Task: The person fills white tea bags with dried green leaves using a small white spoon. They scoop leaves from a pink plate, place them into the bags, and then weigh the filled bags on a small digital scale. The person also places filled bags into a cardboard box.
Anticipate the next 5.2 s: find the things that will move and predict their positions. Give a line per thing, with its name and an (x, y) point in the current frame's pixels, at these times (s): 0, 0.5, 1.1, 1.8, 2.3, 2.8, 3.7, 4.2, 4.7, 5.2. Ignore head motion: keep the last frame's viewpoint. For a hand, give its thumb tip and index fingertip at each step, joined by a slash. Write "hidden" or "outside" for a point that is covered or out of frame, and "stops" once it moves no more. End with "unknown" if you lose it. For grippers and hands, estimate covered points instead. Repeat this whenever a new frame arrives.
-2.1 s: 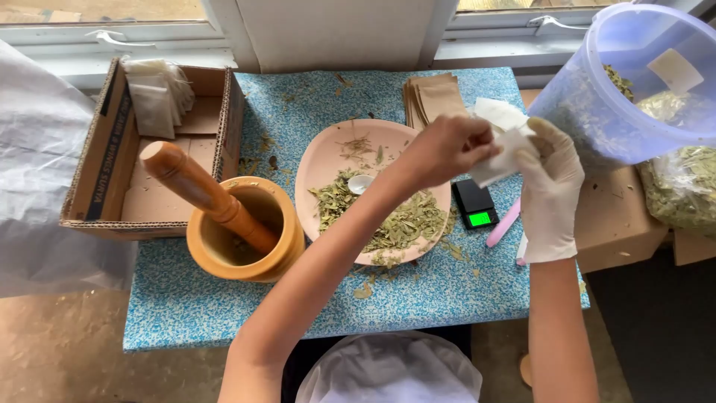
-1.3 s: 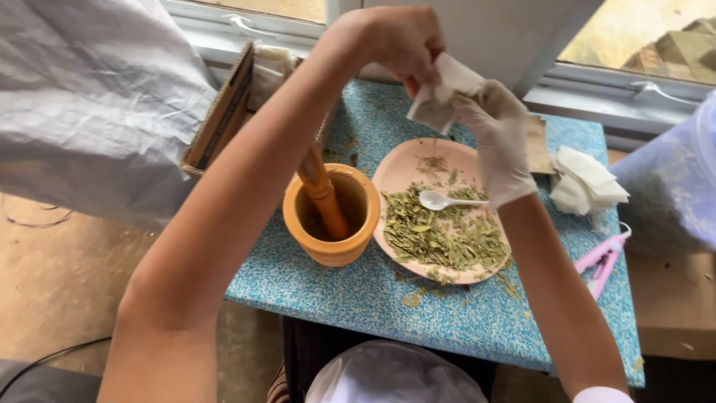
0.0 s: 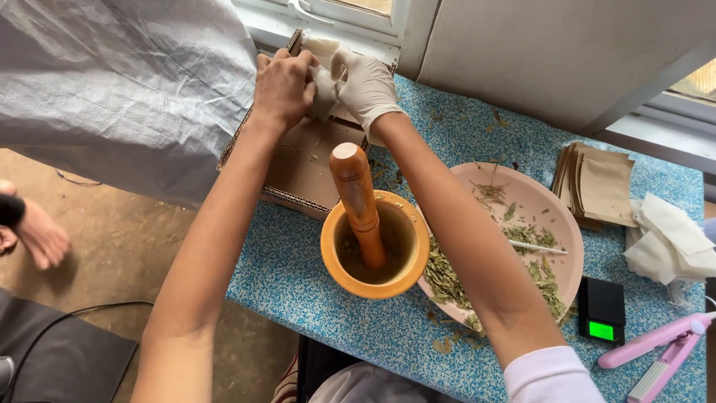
white tea bag: (322, 90) (314, 93) (319, 104) (316, 97) (313, 86) (319, 78) (319, 75) (316, 73) stops
left hand: (311, 83)/(315, 69) (289, 67)/(302, 64) (307, 108)/(300, 105) (311, 112)/(305, 104) (304, 109)/(303, 109) (302, 98)/(301, 92) (305, 82)/(307, 82) (308, 111)/(319, 113) (312, 112)/(306, 120) (309, 109)/(308, 117)
right hand: (342, 86)/(335, 77) (339, 80)/(320, 70) (342, 83)/(333, 81) (333, 110)/(314, 108) (339, 82)/(319, 83) (341, 82)/(324, 80) (336, 80)/(322, 75) (344, 86)/(320, 82) (346, 94)/(329, 96) (342, 97)/(320, 99)

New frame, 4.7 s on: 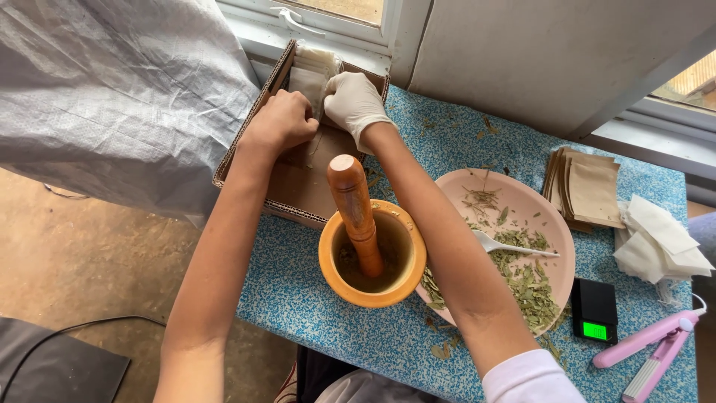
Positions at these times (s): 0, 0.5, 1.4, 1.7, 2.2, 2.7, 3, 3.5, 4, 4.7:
white tea bag: (307, 86) (306, 83) (306, 80) (308, 77) (308, 75) (311, 77) (311, 79) (313, 80) (322, 93) (322, 93)
left hand: (306, 124)/(301, 131) (303, 121)/(302, 129) (307, 118)/(301, 110) (306, 111)/(299, 107) (307, 116)/(302, 111) (305, 111)/(301, 108) (305, 111)/(299, 112) (313, 101)/(303, 105) (328, 63)/(322, 80) outside
right hand: (339, 105)/(322, 108) (336, 108)/(314, 111) (341, 102)/(318, 97) (338, 95)/(321, 89) (340, 101)/(323, 85) (342, 103)/(323, 96) (344, 100)/(324, 100) (344, 87)/(340, 92) (395, 58)/(379, 54) (627, 274)/(632, 258)

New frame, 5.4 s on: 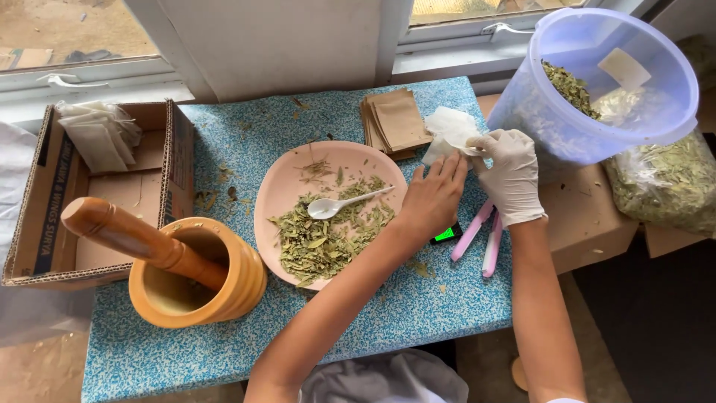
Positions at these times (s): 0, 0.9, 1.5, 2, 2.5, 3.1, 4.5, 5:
white tea bag: (454, 137) (457, 149) (506, 129) (360, 177) (346, 185) (352, 188) (311, 179) (314, 179)
small white plastic spoon: (346, 201) (346, 201) (346, 201) (346, 201) (346, 201) hidden (361, 173) (375, 154)
left hand: (450, 194)/(463, 157) (470, 199)/(469, 167) (466, 198)/(451, 162) (352, 181)/(353, 193) (353, 182)/(330, 213) (351, 181)/(347, 190) (324, 181)/(309, 178) (319, 183)/(311, 176)
right hand: (472, 155)/(471, 145) (469, 157)/(482, 153) (532, 140)/(519, 146) (375, 164)/(365, 157) (340, 211)/(351, 180) (354, 187)/(354, 204) (370, 176)/(371, 168) (393, 155)/(396, 152)

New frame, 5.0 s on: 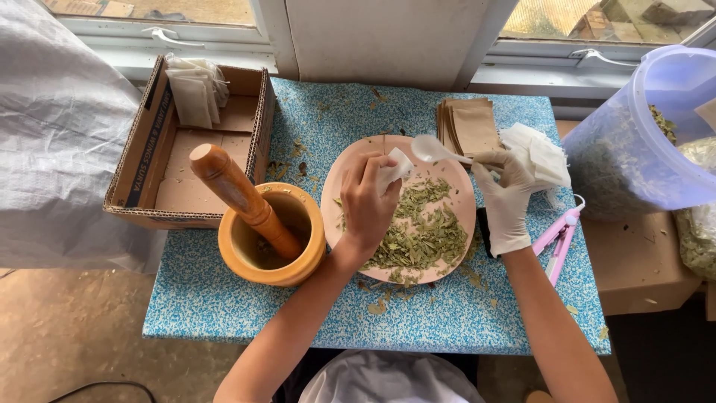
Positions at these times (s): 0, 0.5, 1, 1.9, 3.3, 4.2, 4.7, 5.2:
white tea bag: (394, 169) (404, 173) (406, 177) (420, 186) (383, 168) (371, 173) (383, 181) (382, 181)
small white plastic spoon: (453, 156) (446, 169) (446, 171) (457, 169) (456, 187) (423, 188) (457, 186) (435, 189)
left hand: (395, 174)/(393, 166) (427, 186)/(405, 155) (413, 187)/(404, 156) (419, 202)/(415, 168) (395, 163)/(388, 145) (382, 169)/(377, 154) (396, 182)/(391, 162) (395, 183)/(389, 164)
right hand: (473, 160)/(476, 157) (463, 168)/(467, 163) (458, 167)/(474, 150) (469, 163)/(475, 146) (474, 170)/(466, 169) (436, 185)/(432, 178) (472, 168)/(465, 170) (445, 176)/(439, 178)

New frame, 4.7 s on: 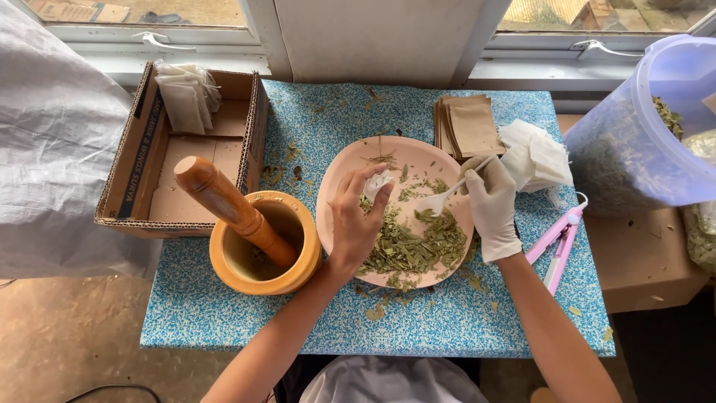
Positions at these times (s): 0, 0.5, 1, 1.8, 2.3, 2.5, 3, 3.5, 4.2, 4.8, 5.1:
white tea bag: (378, 185) (377, 185) (388, 194) (392, 193) (397, 186) (404, 188) (419, 204) (433, 216) (425, 215) (386, 180) (347, 165)
small white plastic spoon: (453, 189) (431, 193) (468, 171) (440, 198) (475, 170) (455, 179) (443, 192) (445, 194) (440, 202) (428, 184) (433, 175)
left hand: (391, 186)/(385, 165) (390, 187)/(383, 167) (403, 199)/(395, 173) (405, 202)/(394, 172) (389, 184)/(388, 181) (390, 184)/(389, 180) (418, 201)/(418, 196) (431, 217)/(417, 190) (438, 237)/(418, 193) (401, 195)/(390, 177) (365, 174)/(351, 163)
right hand: (469, 168)/(462, 170) (442, 177)/(436, 180) (496, 157)/(481, 164) (448, 201)/(445, 199) (510, 162)/(494, 163) (469, 167)/(460, 166) (432, 187)/(430, 186) (425, 194)/(426, 193) (421, 197)/(426, 191) (441, 181)/(434, 177) (446, 174)/(446, 165)

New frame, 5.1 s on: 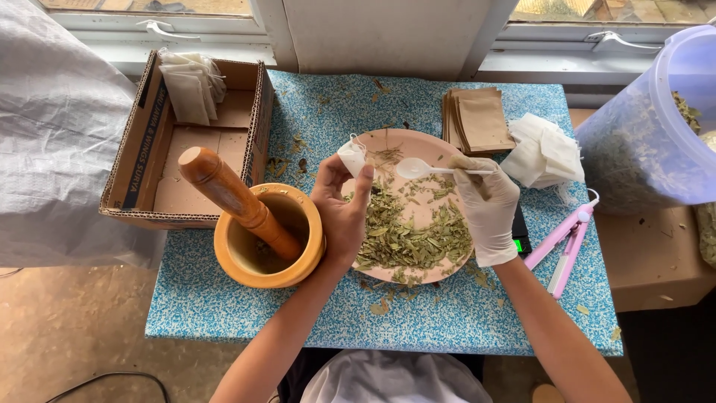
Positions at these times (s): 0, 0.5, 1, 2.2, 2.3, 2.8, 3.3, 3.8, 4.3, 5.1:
white tea bag: (354, 158) (357, 157) (356, 158) (360, 158) (361, 158) (360, 158) (360, 157) (364, 160) (370, 170) (400, 201)
small white plastic spoon: (441, 170) (420, 171) (418, 159) (418, 163) (418, 165) (417, 166) (418, 190) (465, 174) (445, 176) (474, 164)
left hand: (372, 168)/(358, 157) (377, 169)/(361, 155) (377, 168)/(360, 155) (379, 168)/(363, 158) (380, 168)/(364, 157) (379, 168)/(362, 153) (379, 169)/(361, 153) (383, 172)/(366, 156) (386, 175)/(369, 155) (413, 207)/(404, 181)
right hand: (454, 169)/(454, 160) (434, 175)/(429, 166) (429, 160)/(424, 154) (436, 162)/(429, 157) (434, 164)/(427, 160) (431, 161)/(421, 159) (436, 174)/(425, 174) (485, 159)/(470, 164) (459, 162)/(447, 164) (495, 149)/(483, 146)

